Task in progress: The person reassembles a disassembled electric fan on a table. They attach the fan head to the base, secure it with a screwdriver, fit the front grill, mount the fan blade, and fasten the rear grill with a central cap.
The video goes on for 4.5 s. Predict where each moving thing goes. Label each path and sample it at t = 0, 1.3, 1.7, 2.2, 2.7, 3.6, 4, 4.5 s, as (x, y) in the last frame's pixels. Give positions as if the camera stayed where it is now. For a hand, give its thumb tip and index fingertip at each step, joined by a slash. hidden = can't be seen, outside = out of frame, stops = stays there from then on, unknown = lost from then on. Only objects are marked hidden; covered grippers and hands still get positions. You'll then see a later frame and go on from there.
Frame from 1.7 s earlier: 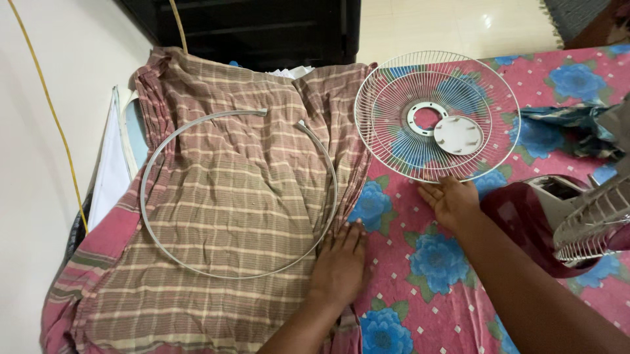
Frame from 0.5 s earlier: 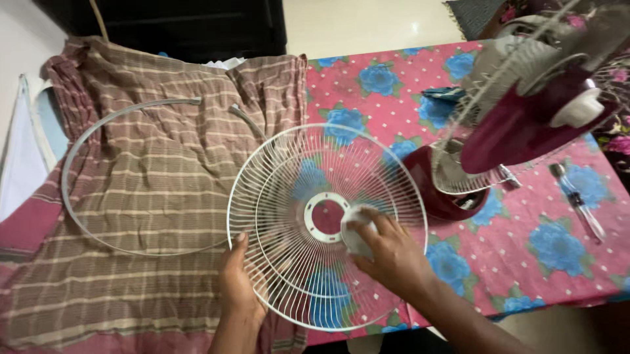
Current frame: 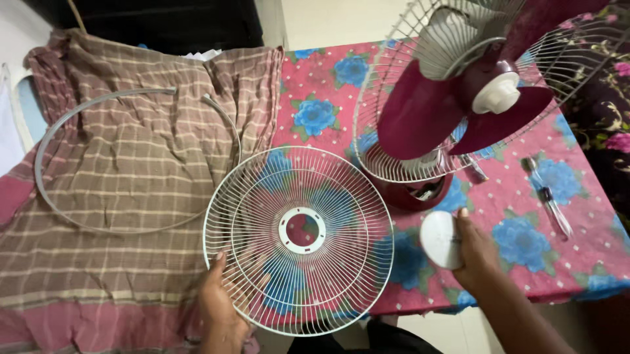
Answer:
white wire fan grill: (298, 239) (339, 179) (368, 176) (488, 174) (518, 193) (436, 224) (447, 240) (447, 240)
round white logo cap: (443, 239) (404, 148) (435, 162) (569, 182) (582, 200) (493, 248) (478, 237) (440, 230)
left hand: (220, 257)/(240, 247) (255, 204)/(270, 198) (279, 196)/(292, 193) (339, 185)/(348, 196) (359, 176)/(370, 170) (357, 203)/(337, 183) (386, 209)/(374, 189) (421, 225)/(419, 219)
right hand: (461, 214)/(446, 221) (424, 127)/(410, 133) (456, 141)/(437, 144) (597, 167)/(565, 167) (591, 174)/(574, 181) (507, 215)/(488, 216) (501, 210)/(484, 222) (466, 227)/(460, 221)

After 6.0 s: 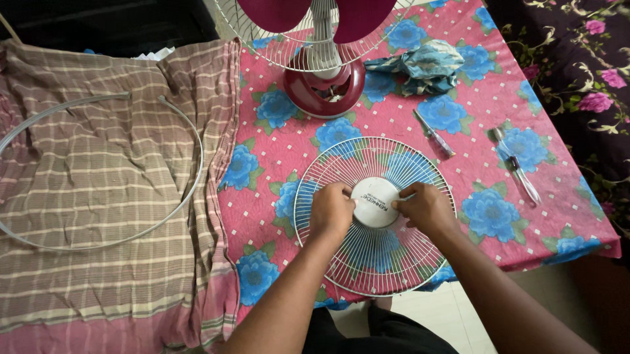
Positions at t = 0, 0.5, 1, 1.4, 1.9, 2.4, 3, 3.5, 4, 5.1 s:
white wire fan grill: (374, 215) (374, 215) (374, 215) (374, 215) (374, 215) (374, 215) (374, 215) (374, 215) (374, 215) (376, 231)
round white logo cap: (375, 203) (375, 205) (376, 211) (376, 211) (377, 213) (378, 212) (377, 215) (378, 213) (370, 215) (368, 217)
left hand: (355, 201)/(352, 195) (356, 205)/(352, 191) (367, 233)/(360, 192) (365, 231)/(357, 195) (374, 238)/(372, 189) (378, 232)/(371, 186) (386, 234)/(369, 187) (385, 235)/(367, 192) (360, 231)/(362, 195) (385, 258)/(349, 196)
right hand: (395, 206)/(403, 197) (395, 209)/(404, 196) (395, 218)/(393, 191) (387, 226)/(385, 193) (387, 229)/(387, 195) (388, 240)/(398, 210) (394, 253)/(394, 223) (398, 259)/(394, 221) (380, 240)/(372, 205) (453, 182)/(438, 201)

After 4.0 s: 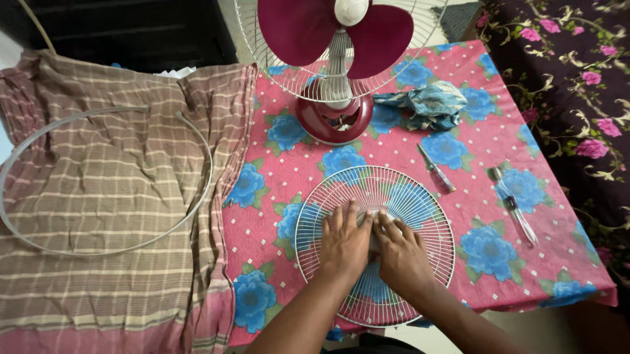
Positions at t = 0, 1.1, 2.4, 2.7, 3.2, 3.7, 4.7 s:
white wire fan grill: (374, 245) (379, 243) (388, 218) stops
round white logo cap: (374, 231) (372, 233) (383, 216) stops
left hand: (364, 244)/(368, 210) (387, 272)/(356, 210) (330, 232)/(326, 230) (354, 229)/(342, 199) (379, 246)/(372, 211) (379, 243)/(375, 218) (374, 235)/(368, 203)
right hand: (383, 255)/(377, 220) (456, 204)/(441, 222) (373, 298)/(368, 276) (392, 255)/(392, 226) (385, 247)/(391, 217) (393, 242)/(392, 222) (387, 241)/(404, 211)

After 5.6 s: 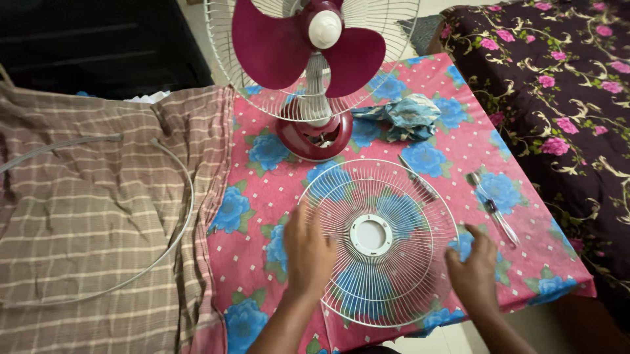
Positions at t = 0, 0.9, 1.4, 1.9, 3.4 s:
grey open grill rim ring: (81, 218) (81, 218) (81, 218) (81, 218) (213, 282)
left hand: (328, 236)/(316, 208) (221, 254)/(214, 243) (192, 242)/(193, 237) (201, 225)/(200, 227) (277, 206)/(267, 182)
right hand: (450, 249)/(466, 226) (348, 253)/(345, 235) (242, 262)/(231, 252) (217, 224)/(214, 218) (316, 213)/(313, 212)

